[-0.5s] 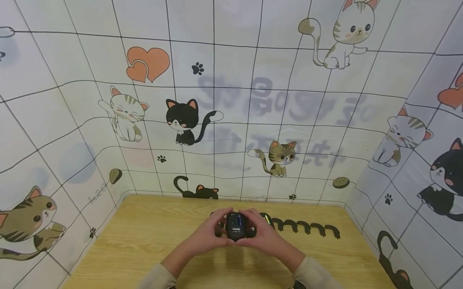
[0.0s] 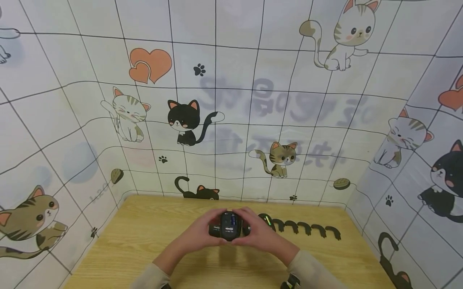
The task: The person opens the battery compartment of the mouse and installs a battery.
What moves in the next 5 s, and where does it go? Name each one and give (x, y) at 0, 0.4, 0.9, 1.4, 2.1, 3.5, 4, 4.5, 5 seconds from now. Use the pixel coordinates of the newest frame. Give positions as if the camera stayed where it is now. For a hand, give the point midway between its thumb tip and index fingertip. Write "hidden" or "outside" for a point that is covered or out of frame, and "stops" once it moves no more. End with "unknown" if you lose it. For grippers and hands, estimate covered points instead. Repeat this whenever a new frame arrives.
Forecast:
black wireless mouse with blue batteries: (229, 226) (223, 224) (215, 222) (207, 221) (199, 219) (196, 222) stops
left hand: (230, 225) (224, 223) (216, 222) (208, 221) (201, 220) (197, 224) stops
right hand: (234, 226) (226, 224) (218, 222) (209, 222) (202, 220) (200, 224) stops

